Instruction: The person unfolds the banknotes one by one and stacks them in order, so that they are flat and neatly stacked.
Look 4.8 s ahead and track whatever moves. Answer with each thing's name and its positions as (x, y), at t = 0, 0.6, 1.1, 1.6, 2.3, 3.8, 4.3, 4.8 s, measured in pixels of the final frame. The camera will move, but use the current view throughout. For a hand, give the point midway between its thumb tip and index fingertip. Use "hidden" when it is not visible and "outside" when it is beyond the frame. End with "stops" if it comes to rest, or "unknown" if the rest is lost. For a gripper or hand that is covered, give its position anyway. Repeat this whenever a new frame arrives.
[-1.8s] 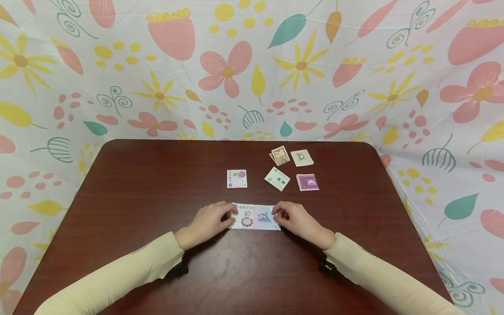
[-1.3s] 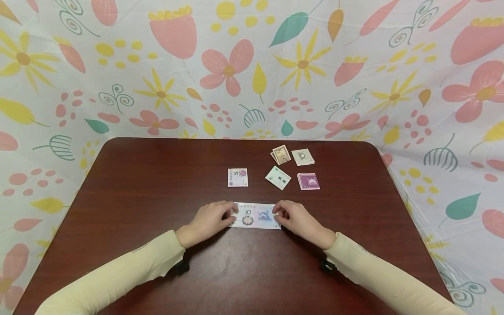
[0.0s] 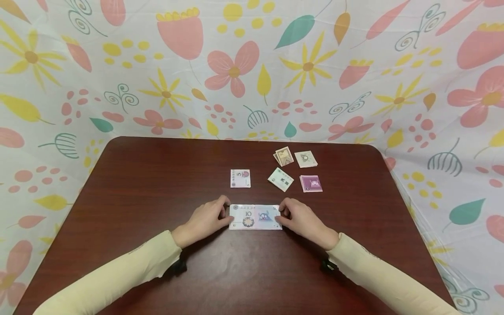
light purple 5 banknote: (240, 179) (240, 179) (240, 179) (240, 179) (241, 178) (241, 175) (246, 187) (255, 201)
left hand: (239, 213) (242, 213) (245, 218) (238, 193) (241, 179) (238, 168) (247, 174) (261, 186)
right hand: (286, 215) (285, 216) (285, 216) (285, 217) (284, 216) (285, 217) (282, 207) (275, 196)

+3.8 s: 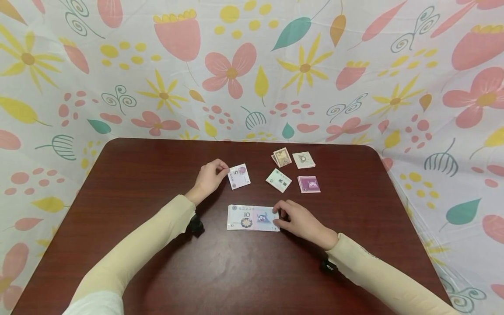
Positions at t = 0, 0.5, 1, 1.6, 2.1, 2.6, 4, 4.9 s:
light purple 5 banknote: (239, 176) (244, 188) (253, 202) (257, 194) (261, 188) (263, 189) (250, 197) (251, 203)
left hand: (236, 169) (245, 175) (259, 187) (255, 186) (257, 190) (259, 190) (247, 194) (245, 197)
right hand: (283, 217) (280, 208) (273, 196) (277, 196) (282, 193) (280, 198) (281, 191) (276, 197)

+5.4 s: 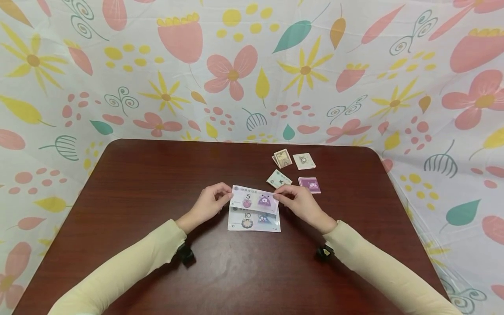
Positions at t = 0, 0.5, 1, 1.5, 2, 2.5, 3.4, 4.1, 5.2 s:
light purple 5 banknote: (254, 200) (254, 199) (256, 214) (256, 218) (255, 218) (255, 217) (254, 209) stops
left hand: (241, 196) (239, 197) (243, 213) (243, 218) (245, 224) (244, 222) (242, 212) stops
right hand: (282, 196) (282, 201) (283, 215) (281, 219) (280, 225) (282, 223) (282, 208) (296, 182) (296, 180)

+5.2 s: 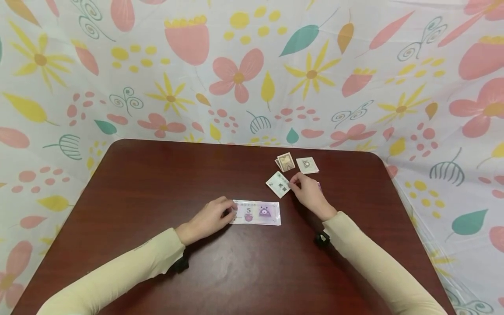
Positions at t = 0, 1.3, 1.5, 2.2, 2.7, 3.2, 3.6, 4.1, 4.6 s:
pale green 2 banknote: (279, 185) (264, 198) (263, 198) (262, 199) (258, 200) (256, 200) (254, 197) (257, 196) (257, 202)
left hand: (244, 212) (261, 197) (260, 198) (257, 198) (254, 200) (251, 201) (248, 199) (243, 200) (245, 203)
right hand: (299, 184) (283, 194) (282, 195) (286, 195) (281, 196) (277, 196) (281, 199) (288, 196) (284, 205)

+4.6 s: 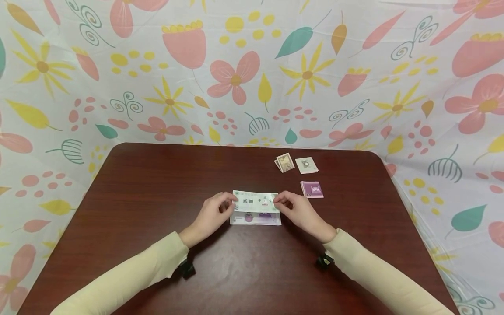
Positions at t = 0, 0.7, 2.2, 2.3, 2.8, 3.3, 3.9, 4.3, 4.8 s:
pale green 2 banknote: (256, 202) (256, 210) (265, 211) (256, 211) stops
left hand: (245, 203) (246, 215) stops
right hand: (283, 204) (281, 212) (284, 212) (289, 206) (324, 172) (323, 170) (323, 169) (327, 168) (328, 165)

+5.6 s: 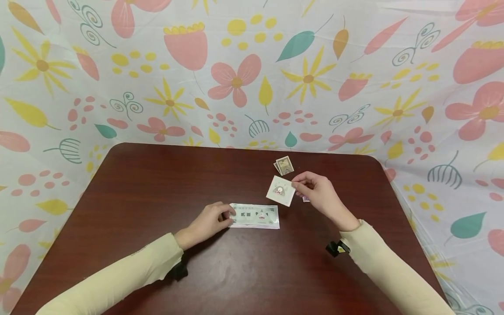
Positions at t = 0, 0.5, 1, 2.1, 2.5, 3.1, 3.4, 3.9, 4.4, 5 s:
cream 1 banknote: (281, 191) (269, 201) (259, 213) (257, 207) (256, 201) (257, 205) (255, 211) stops
left hand: (243, 219) (245, 212) (255, 199) (243, 201) (244, 201) (246, 206) (246, 211) (245, 216) stops
right hand: (301, 184) (287, 193) (275, 202) (287, 197) (284, 200) (283, 207) (281, 212) (279, 216) stops

